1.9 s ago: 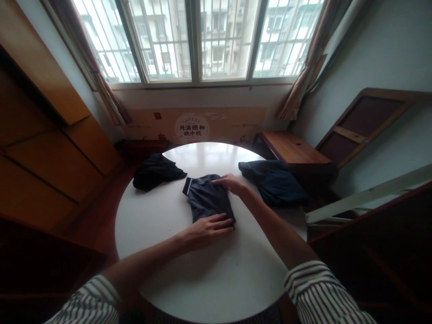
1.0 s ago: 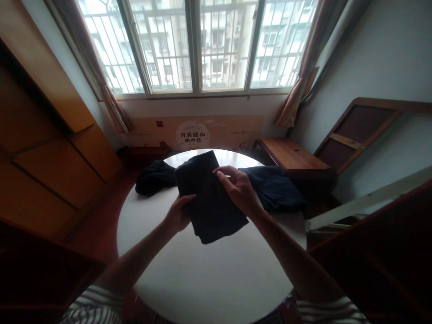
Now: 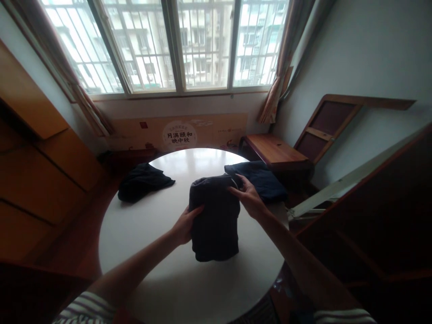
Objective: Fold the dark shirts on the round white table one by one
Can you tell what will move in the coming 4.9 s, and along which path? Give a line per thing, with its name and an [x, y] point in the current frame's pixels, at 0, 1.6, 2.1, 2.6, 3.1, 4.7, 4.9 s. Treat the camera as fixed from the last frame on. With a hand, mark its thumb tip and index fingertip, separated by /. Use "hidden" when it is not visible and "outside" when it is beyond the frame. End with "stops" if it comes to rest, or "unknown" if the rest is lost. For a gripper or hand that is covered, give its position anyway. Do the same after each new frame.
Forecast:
folded dark gray shirt with white trim: [215, 217] [253, 174] [260, 178] stops
black polo shirt with striped sleeve: [142, 182] [142, 182] [142, 182] [142, 182] [142, 182] [200, 205] [200, 206]
right hand: [227, 188]/[231, 176] [270, 172]/[263, 168] [272, 183]/[274, 174] [269, 175]/[273, 172] [234, 164]/[234, 161] [213, 195]/[214, 179] [210, 197]/[211, 192]

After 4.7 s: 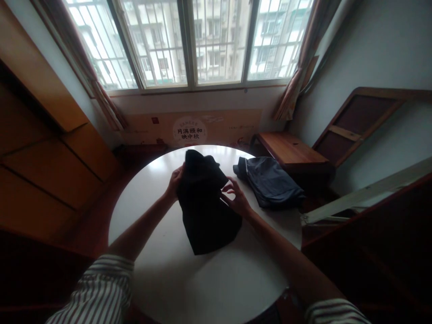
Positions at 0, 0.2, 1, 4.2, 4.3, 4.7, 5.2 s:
black polo shirt with striped sleeve: [206, 203] [206, 204] [208, 208] [216, 214] [211, 213] [196, 202] [192, 193]
right hand: [220, 195]/[222, 178] [217, 196]/[218, 191] [214, 207]/[212, 199] unknown

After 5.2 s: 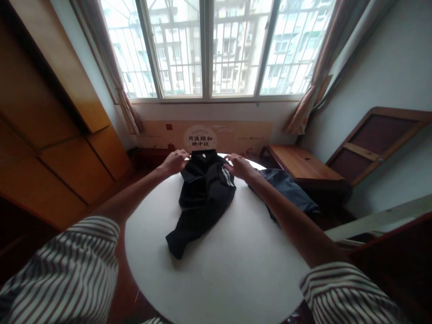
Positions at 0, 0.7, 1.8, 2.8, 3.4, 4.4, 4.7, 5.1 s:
black polo shirt with striped sleeve: [205, 198] [203, 204] [209, 205] [211, 193] [213, 192] [214, 201] [213, 207] [213, 209]
left hand: [191, 159]/[189, 159] [173, 192]/[172, 193] [171, 206]/[162, 217] [202, 179]/[200, 173] [200, 181]/[201, 178] [179, 228]/[188, 226] [168, 238]/[175, 244] [207, 191]/[209, 182]
right hand: [225, 166]/[220, 163] [241, 215]/[229, 205] unknown

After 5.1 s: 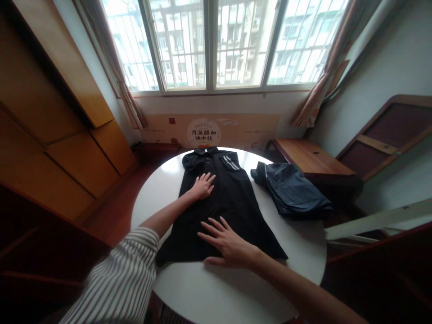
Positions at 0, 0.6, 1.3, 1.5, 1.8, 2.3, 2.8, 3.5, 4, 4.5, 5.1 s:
black polo shirt with striped sleeve: [217, 203] [215, 201] [215, 202] [215, 202] [212, 202] [208, 201] [209, 200] [211, 197] [212, 200] [212, 209] [210, 210]
left hand: [211, 185]/[213, 177] [196, 172]/[198, 170] [193, 172]/[193, 169] [185, 166]/[187, 163] [177, 171]/[179, 167] [189, 229]/[193, 230] [187, 239]/[196, 238] [179, 236]/[186, 232] [177, 245]/[179, 246] [189, 212]/[192, 214] unknown
right hand: [208, 267]/[198, 235] [205, 260]/[198, 236] [205, 260]/[198, 236] [205, 260]/[198, 236] [209, 248]/[208, 246] [212, 236]/[214, 228] [215, 245]/[219, 244] [243, 231]/[237, 232] [258, 243]/[251, 244] [235, 227]/[235, 228] [220, 171]/[225, 166]

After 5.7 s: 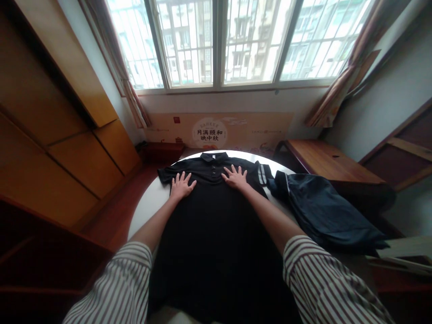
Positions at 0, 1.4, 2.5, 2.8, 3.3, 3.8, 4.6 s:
black polo shirt with striped sleeve: [215, 222] [221, 227] [218, 232] [217, 233] [217, 228] stops
left hand: [195, 181]/[190, 174] [163, 301]/[172, 297] [145, 303]/[155, 288] [203, 204]/[205, 199] unknown
right hand: [221, 174]/[225, 168] outside/[295, 308] [329, 316]/[303, 300] [259, 190]/[253, 188] [256, 173]/[260, 171] unknown

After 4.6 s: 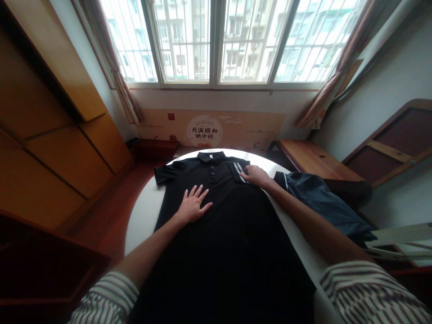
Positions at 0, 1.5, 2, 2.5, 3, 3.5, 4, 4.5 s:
right hand: [241, 177]/[245, 177] [276, 278]/[281, 288] [277, 279]/[281, 288] [271, 283]/[279, 288] [271, 288]/[278, 289] [252, 216]/[254, 221] [244, 167]/[250, 170] [245, 163]/[246, 162]

